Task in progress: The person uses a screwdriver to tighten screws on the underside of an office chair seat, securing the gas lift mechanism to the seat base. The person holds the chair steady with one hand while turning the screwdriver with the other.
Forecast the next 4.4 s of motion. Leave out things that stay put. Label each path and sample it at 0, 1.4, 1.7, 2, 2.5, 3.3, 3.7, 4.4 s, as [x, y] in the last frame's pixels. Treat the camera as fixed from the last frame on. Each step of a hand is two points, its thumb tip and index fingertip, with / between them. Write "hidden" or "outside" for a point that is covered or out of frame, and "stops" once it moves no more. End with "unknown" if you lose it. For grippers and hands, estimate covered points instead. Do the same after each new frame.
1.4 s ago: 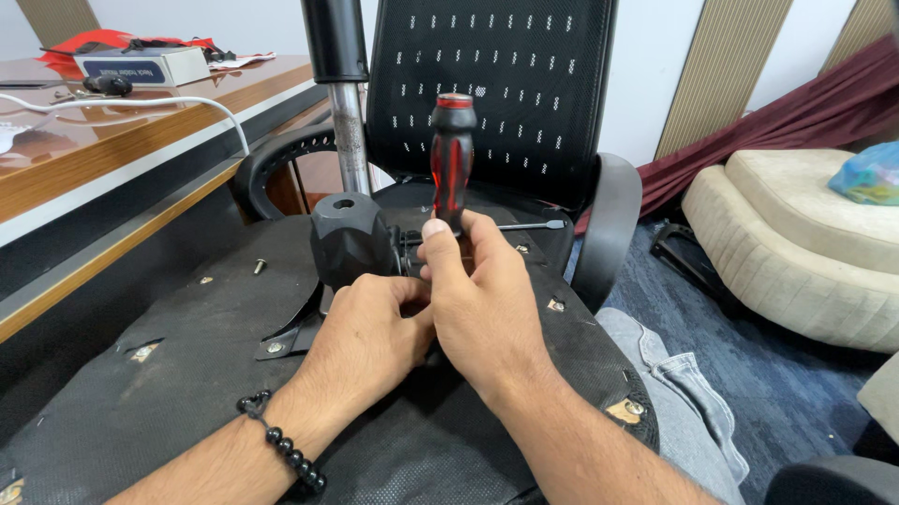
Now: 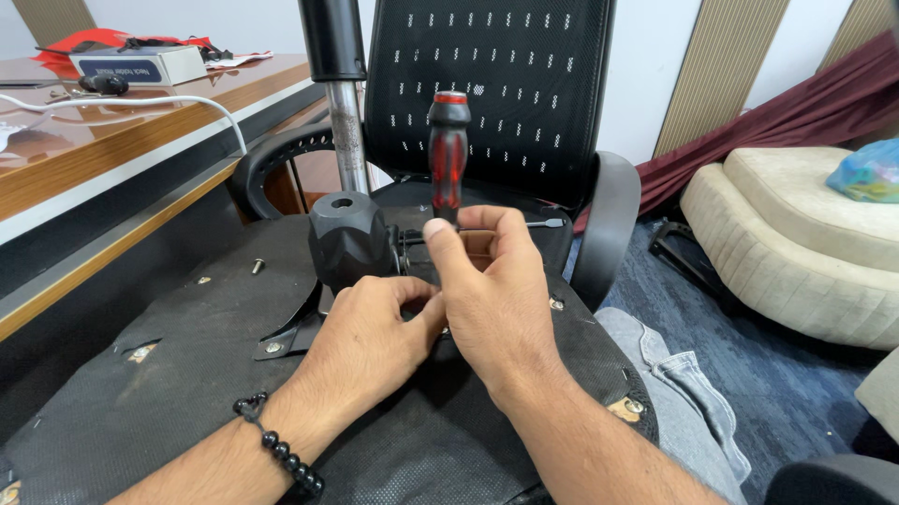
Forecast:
red and black screwdriver: [447, 189] [478, 195] [469, 190] [440, 186] [434, 187] [429, 186] [457, 194] [467, 186]
right hand: [441, 229]/[454, 223] [441, 231]/[471, 231] [451, 229]/[458, 212] [431, 227]/[440, 227] [433, 222]/[434, 217] [426, 227]/[420, 225] [431, 217]/[446, 227] [471, 206]/[451, 224]

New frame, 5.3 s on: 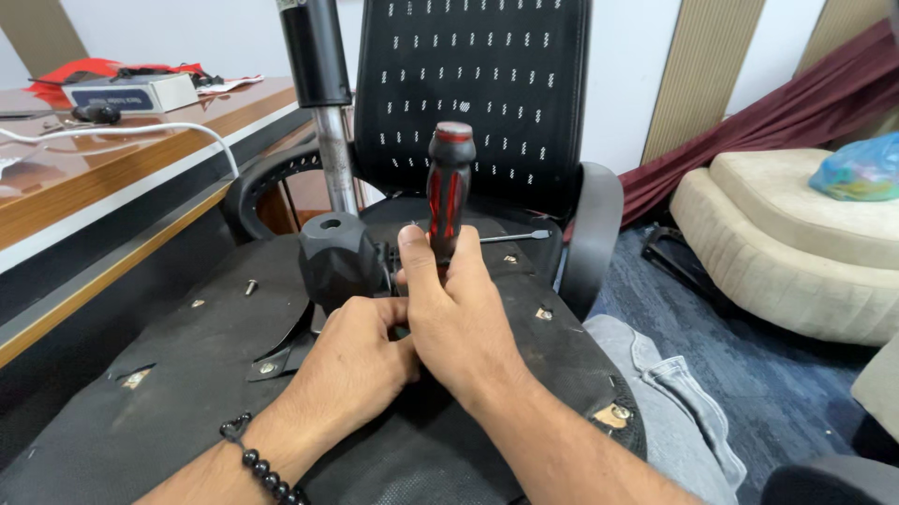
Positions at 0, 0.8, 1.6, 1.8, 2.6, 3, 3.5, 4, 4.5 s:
red and black screwdriver: [445, 217] [428, 203] [417, 209] [429, 207] [428, 197] [466, 197] [430, 211] [432, 201] [433, 193]
left hand: [428, 342]/[430, 348] [437, 335]/[424, 337] [437, 330]/[424, 338] [439, 332]/[423, 344] [443, 317]/[434, 332] [441, 317]/[439, 327] [438, 318]/[433, 336] [439, 319]/[430, 327] [441, 319]/[435, 336]
right hand: [411, 233]/[418, 256] [427, 238]/[427, 232] [412, 251]/[421, 246] [424, 238]/[432, 233] [424, 243]/[436, 242] [440, 230]/[450, 237] [448, 231]/[442, 228] [429, 237]/[419, 237] [432, 222]/[431, 237]

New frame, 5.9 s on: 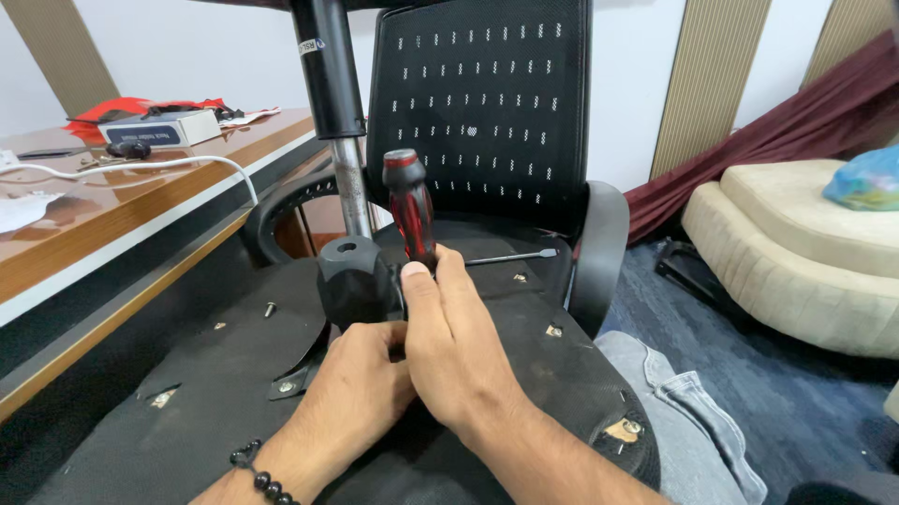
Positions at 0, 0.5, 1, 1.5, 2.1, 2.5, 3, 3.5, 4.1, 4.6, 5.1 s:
red and black screwdriver: [416, 231] [454, 247] [415, 234] [473, 232] [453, 239] [444, 238] [444, 242] [463, 246] [434, 249] [424, 249] [398, 247]
left hand: [431, 357]/[423, 369] [436, 351]/[426, 351] [433, 340]/[426, 363] [446, 347]/[442, 346] [451, 356]/[437, 355] [441, 362]/[434, 354] [441, 374]/[431, 363] [442, 363]/[433, 356] [434, 352]/[429, 368] [432, 346]/[430, 349] [439, 344]/[433, 356]
right hand: [406, 258]/[403, 244] [403, 267]/[438, 275] [417, 267]/[418, 258] [477, 251]/[452, 275] [431, 271]/[456, 272] [430, 273]/[434, 275] [434, 272]/[424, 264] [421, 264]/[441, 259] [400, 277]/[427, 277] [397, 287]/[434, 286] [396, 291]/[407, 280]

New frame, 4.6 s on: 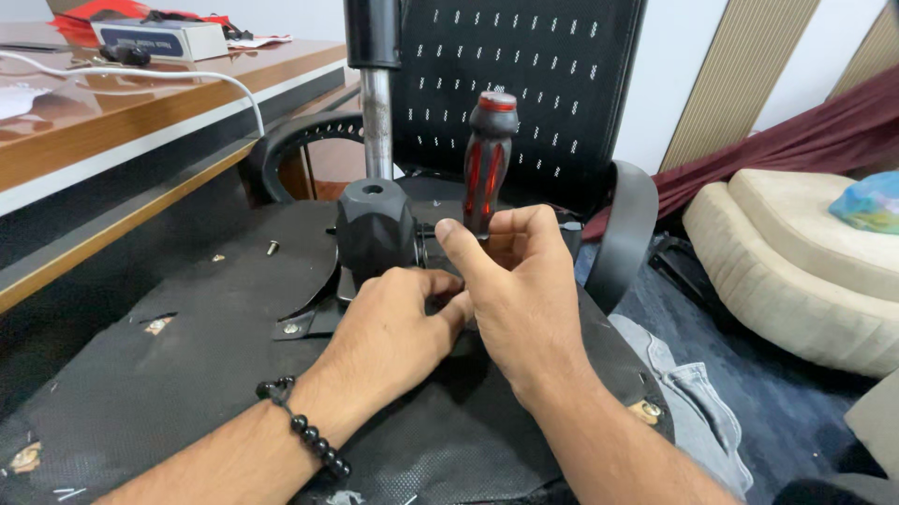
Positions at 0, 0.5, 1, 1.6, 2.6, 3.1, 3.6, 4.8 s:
red and black screwdriver: [480, 194] [455, 186] [487, 178] [529, 186] [496, 235] [486, 239] [485, 293] [492, 294]
left hand: [474, 297]/[465, 301] [480, 296]/[468, 310] [485, 300]/[481, 293] [490, 305]/[472, 304] [463, 301]/[426, 315] [446, 296]/[443, 284] [460, 313]/[455, 289] [465, 306]/[452, 296]
right hand: [449, 230]/[483, 236] [452, 233]/[457, 225] [494, 210]/[463, 209] [502, 204]/[502, 223] [461, 255]/[478, 235] [459, 259]/[473, 230] [469, 318]/[465, 260] [448, 292]/[501, 295]

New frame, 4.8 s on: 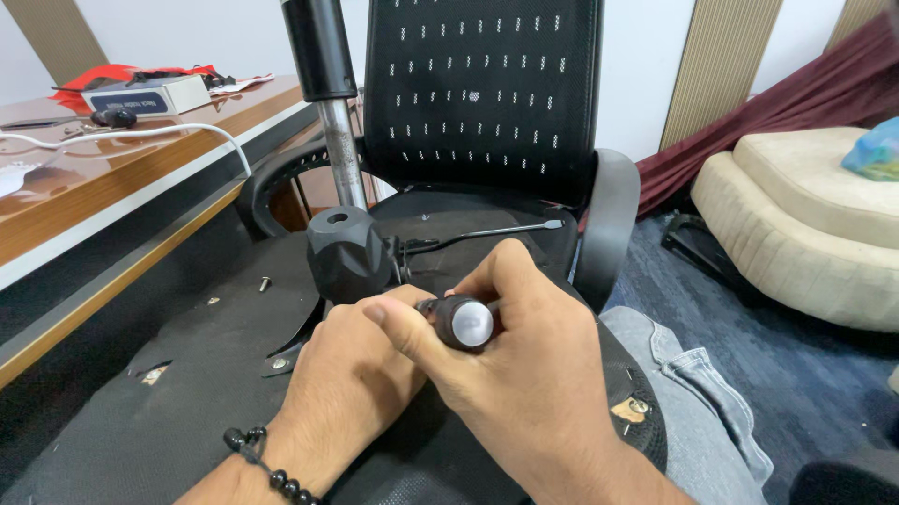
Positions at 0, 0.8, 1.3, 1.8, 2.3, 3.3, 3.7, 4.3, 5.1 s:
red and black screwdriver: [452, 320] [443, 378] [445, 371] [415, 351] [375, 319] [302, 21] [253, 40] [341, 19] [329, 32]
left hand: [437, 331]/[427, 321] [431, 352]/[429, 319] [429, 354]/[435, 313] [433, 368]/[445, 329] [440, 346]/[438, 334] [343, 204]/[341, 214] [338, 213]/[344, 223] [359, 219]/[320, 205] [362, 227]/[337, 219]
right hand: [404, 324]/[464, 319] [427, 422]/[417, 358] [419, 401]/[445, 343] [417, 388]/[440, 339] [346, 358]/[368, 300] [277, 46]/[317, 25] [258, 86]/[267, 37] [332, 39]/[323, 65] [326, 60]/[330, 54]

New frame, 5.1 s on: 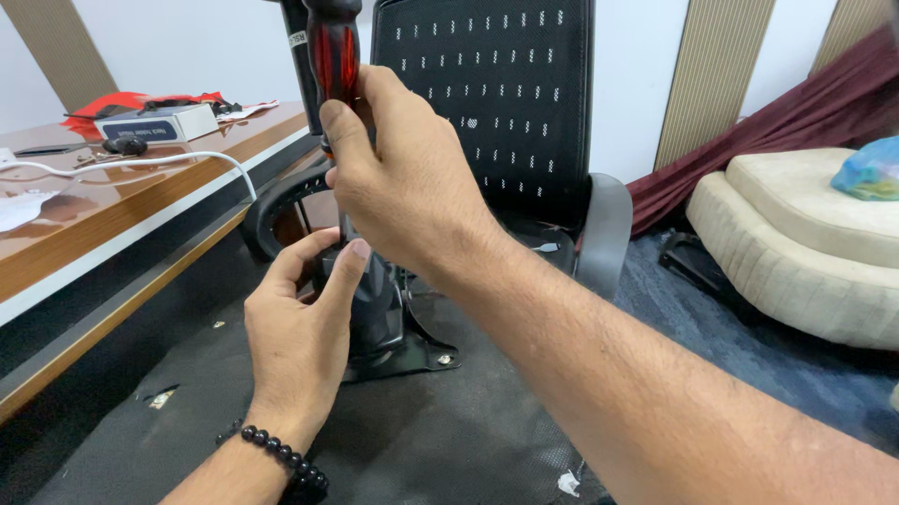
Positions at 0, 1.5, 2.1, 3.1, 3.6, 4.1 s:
red and black screwdriver: [336, 84] [246, 128] [347, 112] [295, 114] [367, 131] [300, 156]
left hand: [363, 252]/[339, 244] [361, 246]/[335, 221] [345, 232]/[350, 230] [337, 234]/[332, 233] [352, 240]/[338, 229] [346, 237]/[337, 252]
right hand: [333, 109]/[336, 100] [279, 180]/[277, 184] [335, 175]/[336, 191] [308, 176]/[311, 183] [336, 193]/[360, 197] [299, 207]/[301, 219]

